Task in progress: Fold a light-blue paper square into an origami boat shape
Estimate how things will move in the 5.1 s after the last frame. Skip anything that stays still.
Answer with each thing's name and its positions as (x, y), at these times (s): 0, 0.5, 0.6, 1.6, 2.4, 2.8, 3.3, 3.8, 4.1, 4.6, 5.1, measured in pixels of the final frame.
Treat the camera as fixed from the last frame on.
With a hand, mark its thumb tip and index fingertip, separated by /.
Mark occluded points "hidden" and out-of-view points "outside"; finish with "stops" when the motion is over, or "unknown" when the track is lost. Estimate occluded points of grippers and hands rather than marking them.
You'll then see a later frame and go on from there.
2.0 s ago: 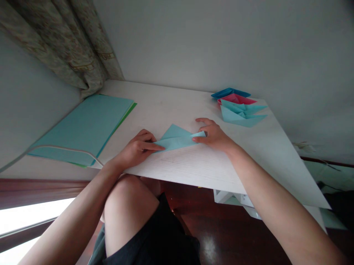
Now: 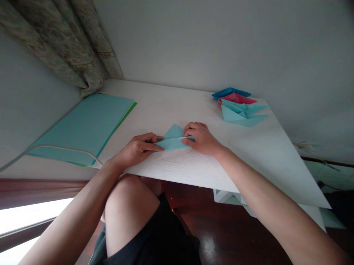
left hand: (158, 148)/(166, 151) (157, 147)/(166, 149) (156, 146)/(166, 148) (163, 149)/(167, 147) (161, 145)/(166, 146) (162, 140)/(167, 134) (161, 142)/(166, 138) (160, 142)/(167, 140) (163, 148)/(167, 142) (160, 146)/(169, 140) (160, 144)/(167, 143)

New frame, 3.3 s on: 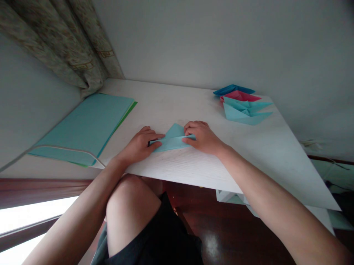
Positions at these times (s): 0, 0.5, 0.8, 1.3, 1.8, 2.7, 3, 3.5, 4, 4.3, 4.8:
left hand: (161, 141)/(167, 138) (161, 141)/(168, 139) (164, 148)/(168, 141) (161, 145)/(170, 140) (161, 144)/(167, 143) (163, 149)/(173, 146) (164, 147)/(172, 145) (164, 149)/(173, 144) (163, 148)/(176, 148) stops
right hand: (183, 138)/(186, 140) (183, 139)/(186, 140) (183, 139)/(185, 140) (182, 139)/(185, 140) (183, 139)/(186, 140) (184, 139)/(186, 141) (184, 139)/(186, 141) (184, 137)/(188, 138) (197, 134)/(202, 134) stops

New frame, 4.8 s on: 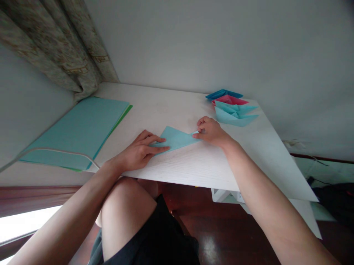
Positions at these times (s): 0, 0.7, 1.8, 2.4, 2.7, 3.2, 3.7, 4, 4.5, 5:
light-blue folded paper: (175, 138) (175, 138) (179, 139) (181, 137) (182, 137) (182, 138) (182, 138) (183, 138) stops
left hand: (157, 150)/(172, 148) (154, 151)/(170, 152) (171, 148)/(178, 137) (174, 148)/(181, 137) (173, 147)/(181, 137) (174, 149)/(182, 137) (178, 146)/(182, 133) (179, 145)/(182, 136) (180, 142)/(183, 137) (181, 146)/(184, 137)

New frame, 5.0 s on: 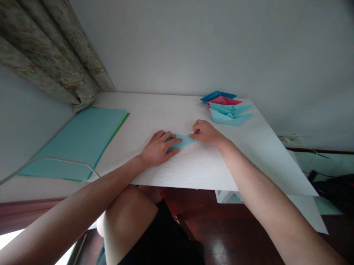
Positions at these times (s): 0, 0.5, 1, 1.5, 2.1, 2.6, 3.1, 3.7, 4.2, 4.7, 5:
light-blue folded paper: (183, 141) (184, 136) (184, 137) (182, 138) (188, 159) (188, 157) (185, 157) stops
right hand: (190, 135)/(194, 136) (183, 139)/(192, 118) (179, 144)/(194, 120) (198, 134)/(203, 118) (185, 129)/(192, 117) (186, 132)/(186, 124) (180, 133)/(177, 131) (182, 137)/(181, 139) (186, 146)/(185, 148) (195, 165)/(191, 163) (202, 180)/(195, 174)

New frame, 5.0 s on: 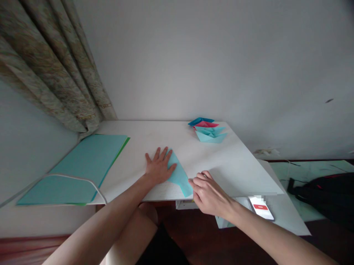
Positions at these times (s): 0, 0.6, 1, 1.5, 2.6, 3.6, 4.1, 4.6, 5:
light-blue folded paper: (179, 174) (178, 172) (176, 166) (176, 165) (175, 168) stops
left hand: (175, 164)/(172, 150) (180, 174)/(170, 149) (174, 167)/(178, 154) (177, 170)/(177, 155) (177, 182)/(179, 159) (177, 185)/(178, 160) unknown
right hand: (194, 190)/(189, 186) (197, 207)/(191, 196) (180, 204)/(179, 194) (182, 200)/(179, 200) (178, 183)/(183, 172) (180, 159)/(183, 153) (181, 151)/(183, 147) (181, 146)/(183, 143) (182, 143)/(183, 141)

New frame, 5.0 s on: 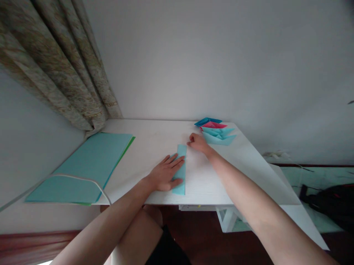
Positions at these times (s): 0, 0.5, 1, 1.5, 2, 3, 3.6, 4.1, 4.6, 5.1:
light-blue folded paper: (180, 171) (185, 169) (183, 168) (181, 168) (182, 165) (170, 155) (168, 152) (167, 153) (168, 155) (173, 145)
left hand: (183, 182)/(185, 162) (196, 180)/(183, 155) (180, 158)/(179, 146) (178, 152)/(175, 143) (179, 157)/(175, 146) (170, 149)/(169, 147) (170, 153)/(172, 142) (171, 153)/(170, 142) (171, 151)/(171, 141) (171, 154)/(175, 140)
right hand: (189, 144)/(189, 142) (181, 148)/(188, 141) (182, 142)/(189, 140) (184, 154)/(187, 145) (181, 182)/(186, 164) (185, 140)/(180, 137) (170, 150)/(172, 144) (170, 149)/(173, 144) (170, 149)/(173, 142) (173, 150)/(174, 141)

